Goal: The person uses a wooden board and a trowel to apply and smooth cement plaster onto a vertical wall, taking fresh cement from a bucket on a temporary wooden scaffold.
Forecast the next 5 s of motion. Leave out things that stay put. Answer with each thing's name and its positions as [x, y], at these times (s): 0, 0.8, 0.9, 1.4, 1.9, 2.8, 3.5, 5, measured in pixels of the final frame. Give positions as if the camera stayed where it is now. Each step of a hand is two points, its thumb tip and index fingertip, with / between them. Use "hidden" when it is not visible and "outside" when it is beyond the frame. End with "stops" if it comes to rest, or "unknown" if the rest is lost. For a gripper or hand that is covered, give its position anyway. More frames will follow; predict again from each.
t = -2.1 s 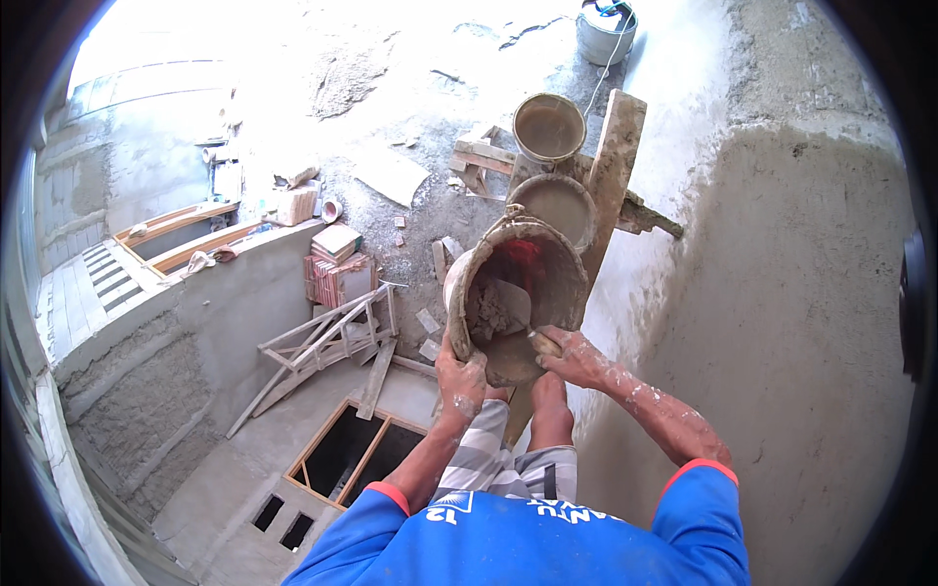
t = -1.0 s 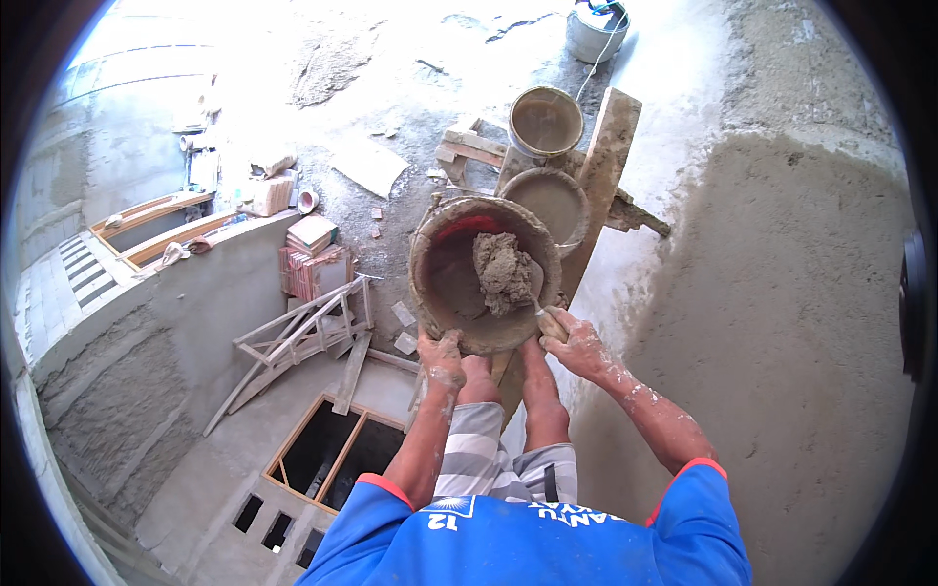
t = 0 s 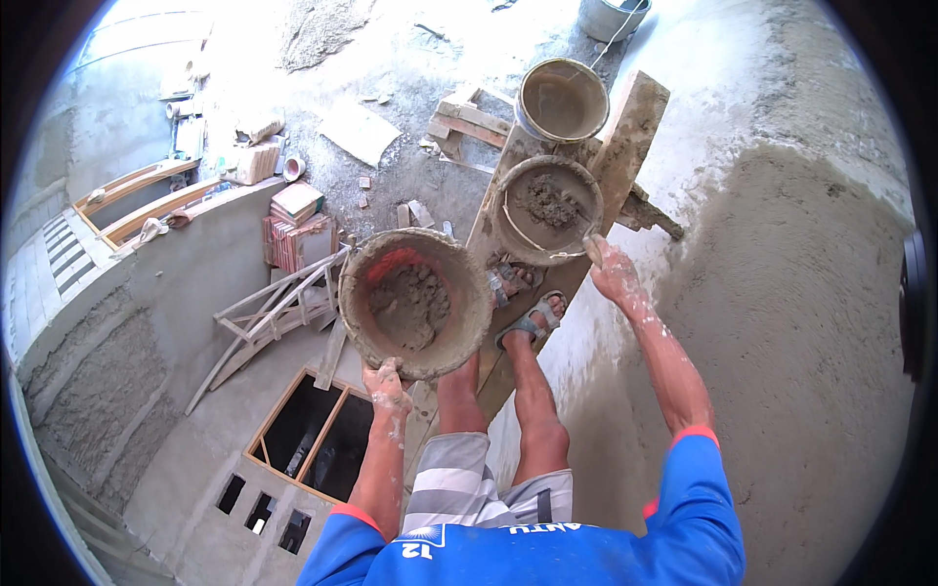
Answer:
red cement-coated bucket: [415, 302] [418, 283] [421, 277] [445, 268] [445, 266] [570, 375] [676, 583] [657, 361]
wooden-handled trowel: [583, 234] [542, 222] [543, 226] [526, 254] [427, 279] [561, 356] [697, 408] [593, 410]
left hand: [394, 358]/[378, 346] [372, 312]/[364, 305] [378, 306]/[370, 310] [401, 285]/[389, 299] [370, 292]/[354, 281] [483, 397]/[413, 416] outside [513, 427]/[498, 426]
right hand: [598, 265]/[596, 235] [549, 260]/[548, 260] [557, 270]/[558, 267] [575, 325]/[572, 283] [506, 338]/[476, 286] [596, 440]/[611, 380] [715, 445]/[697, 407] [613, 484]/[607, 414]

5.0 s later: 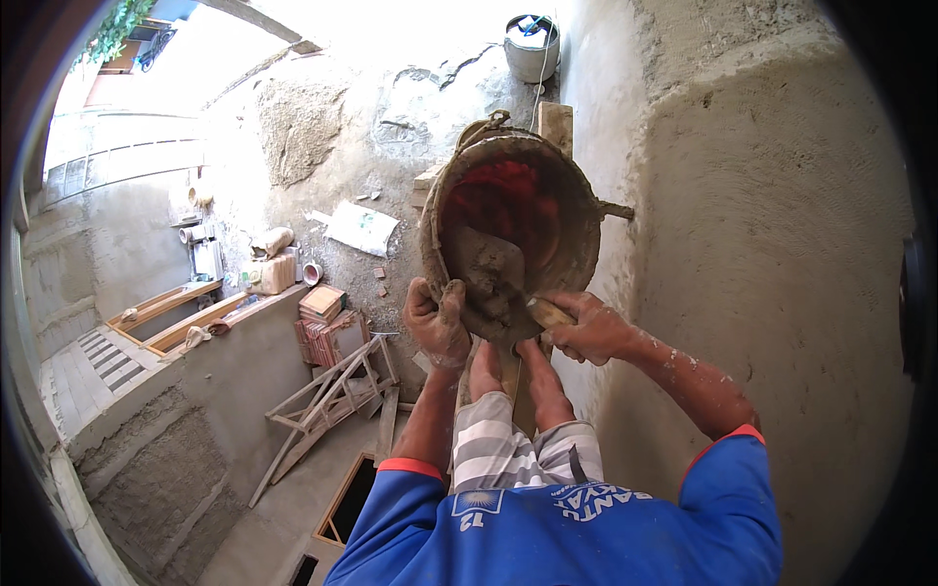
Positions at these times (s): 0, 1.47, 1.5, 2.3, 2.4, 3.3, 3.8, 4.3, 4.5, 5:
red cement-coated bucket: [510, 234] [420, 278] [421, 277] [411, 273] [414, 266] [431, 251] [445, 249] [447, 239] [444, 245] [421, 235]
wooden-handled trowel: [516, 293] [531, 241] [533, 239] [504, 236] [500, 251] [427, 247] [450, 234] [465, 257] [458, 230] [477, 258]
left hand: [452, 286]/[446, 290] [394, 307]/[392, 313] [396, 304]/[393, 310] [385, 302]/[382, 310] [389, 295]/[384, 302] [392, 265]/[386, 269] [415, 257]/[405, 266] [422, 256]/[411, 270] [425, 261]/[412, 277] [414, 271]/[387, 278]
right hand: [550, 336]/[536, 302] [539, 262]/[537, 254] [539, 257]/[539, 252] [530, 265]/[522, 251] [527, 273]/[515, 250] [484, 297]/[460, 258] [510, 272]/[480, 234] [515, 305]/[492, 264] [511, 285]/[490, 244] [500, 272]/[478, 256]

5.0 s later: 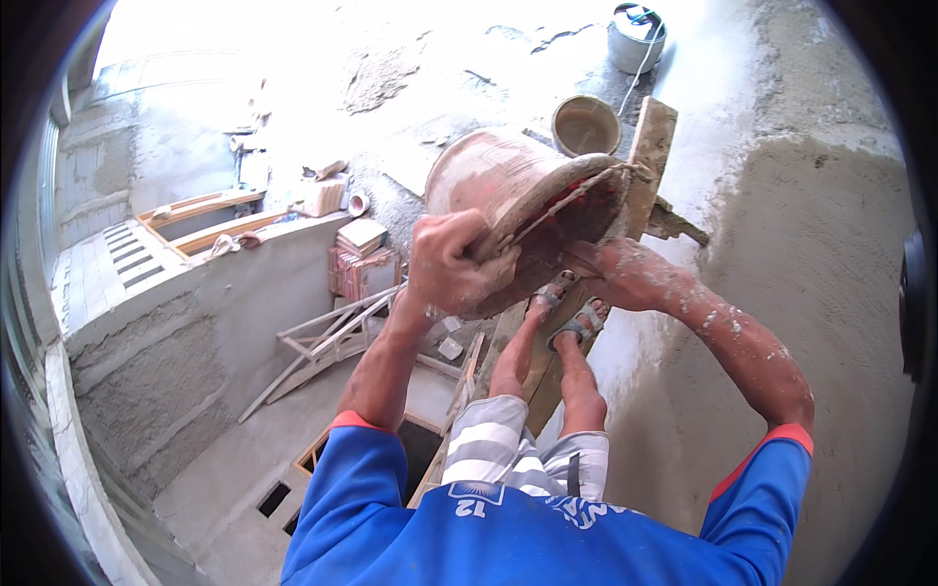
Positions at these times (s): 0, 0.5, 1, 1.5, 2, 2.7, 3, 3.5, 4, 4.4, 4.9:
red cement-coated bucket: [525, 212] [513, 214] [496, 196] [470, 242] [495, 247] [498, 220] [462, 230] [437, 268] [368, 236] [527, 17] [527, 17]
wooden-handled trowel: [569, 252] [521, 293] [525, 271] [602, 235] [547, 208] [515, 284] [572, 246] [591, 250] [617, 304] [633, 223] [597, 232]
left hand: [504, 253]/[470, 253] [481, 232]/[457, 242] [474, 219]/[453, 240] [432, 249]/[425, 264] [476, 238]/[462, 244] [479, 218]/[460, 227] [414, 239]/[415, 246] [409, 288]/[405, 290] [351, 259]/[350, 270] [440, 375]/[431, 364] [461, 376]/[455, 369]
right hand: [590, 276]/[570, 249] [590, 343]/[552, 318] [599, 324]/[561, 304] [607, 289]/[616, 259] [591, 257]/[579, 227] [573, 310]/[546, 300] [602, 326]/[591, 296] [593, 293]/[601, 267] [619, 355]/[626, 336] [636, 242]/[635, 234] [601, 254]/[602, 243]

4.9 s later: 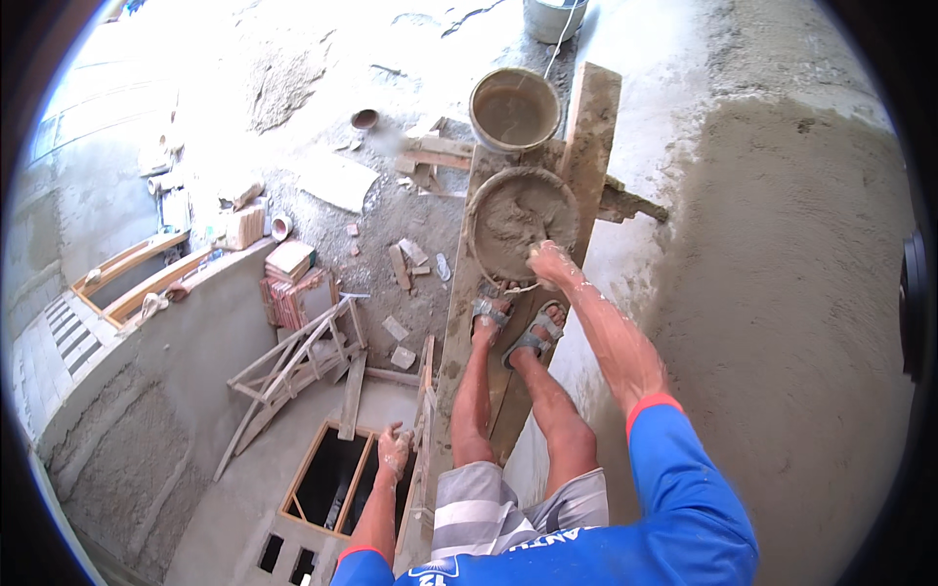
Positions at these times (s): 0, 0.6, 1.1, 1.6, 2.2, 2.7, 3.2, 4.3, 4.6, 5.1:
wooden-handled trowel: [533, 234] [530, 231] [529, 234] [516, 232] [560, 301] [579, 368] [581, 377] [576, 341] [587, 296] [571, 229]
white water pail: [514, 110] [514, 110] [510, 111] [486, 111] [453, 274] [477, 291] [478, 287] [475, 281] [481, 277] [465, 258]
left hand: [411, 433]/[403, 424] [457, 160]/[422, 147] [478, 123]/[477, 124] [435, 132]/[436, 120] [403, 301]/[404, 269] [440, 296]/[426, 280] [439, 276]/[436, 277] [453, 276]/[403, 264] [458, 275]/[408, 264] [416, 278]/[417, 263]
right hand: [543, 260]/[542, 246] [533, 280]/[532, 267] [536, 276]/[540, 261] [524, 282]/[530, 270] [563, 357]/[570, 330] [577, 414]/[584, 397] [577, 421]/[584, 402] [576, 392]/[586, 370] [587, 351]/[596, 329] [571, 251]/[571, 247]

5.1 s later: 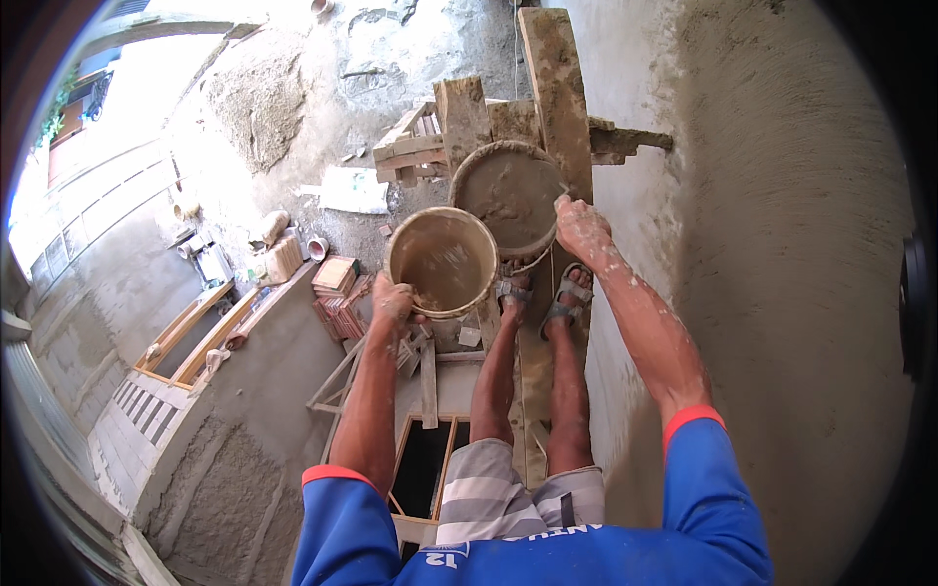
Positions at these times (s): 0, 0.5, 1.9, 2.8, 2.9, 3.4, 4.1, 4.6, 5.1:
wooden-handled trowel: [558, 190] [526, 204] [507, 191] [509, 219] [507, 216] [502, 180] [519, 203] [510, 210] [499, 216]
white water pail: [441, 262] [383, 143] [448, 107] stops
left hand: [412, 287]/[410, 271] [369, 185]/[365, 177] [502, 264]/[502, 261] [513, 262]/[511, 257] stops
right hand: [564, 214]/[564, 209] [549, 259]/[545, 242] [534, 232]/[533, 220] [552, 250]/[556, 244] [539, 241]/[543, 234] [540, 195]/[536, 187] [532, 219]/[539, 214] [528, 233]/[529, 221] [536, 232]/[537, 223]

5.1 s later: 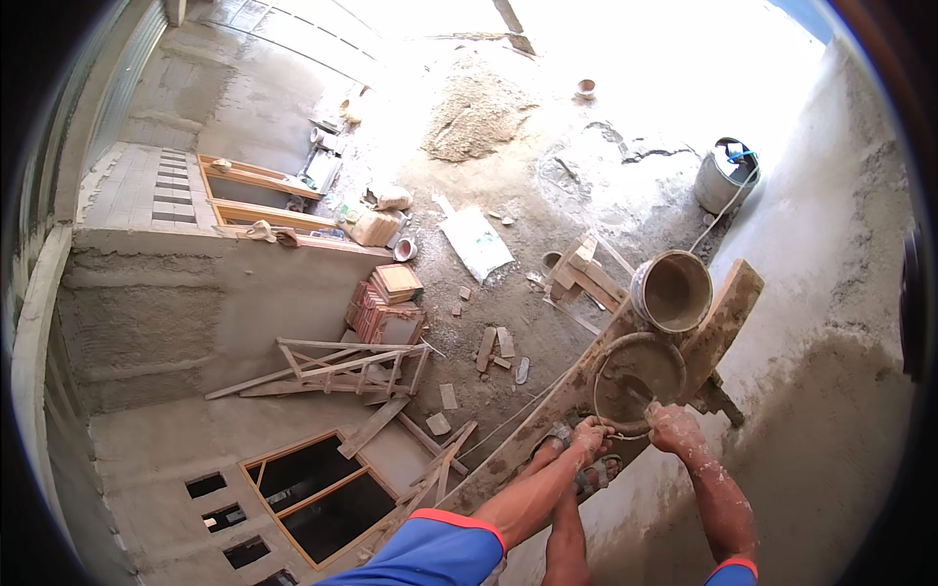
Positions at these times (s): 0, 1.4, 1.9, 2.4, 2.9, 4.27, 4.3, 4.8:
wooden-handled trowel: [639, 393] [643, 381] [643, 390] [684, 497] [607, 553] [704, 454] [706, 438] [679, 392]
grey mortar bucket with wire handle: [639, 381] [639, 381] [639, 381] [643, 381] [652, 403] [691, 427] stops
left hand: [606, 426]/[608, 422] [606, 425]/[606, 419] [613, 423]/[613, 419] [626, 393]/[623, 394] [640, 411]/[640, 413] [596, 542]/[601, 530] [595, 544]/[600, 532] [598, 525]/[600, 514]
right hand: [653, 425]/[656, 418] [650, 418]/[648, 420] [640, 419]/[643, 418] [661, 542]/[672, 531] outside/[598, 585] [685, 501]/[691, 493] [694, 484]/[700, 478] [664, 423]/[666, 419]

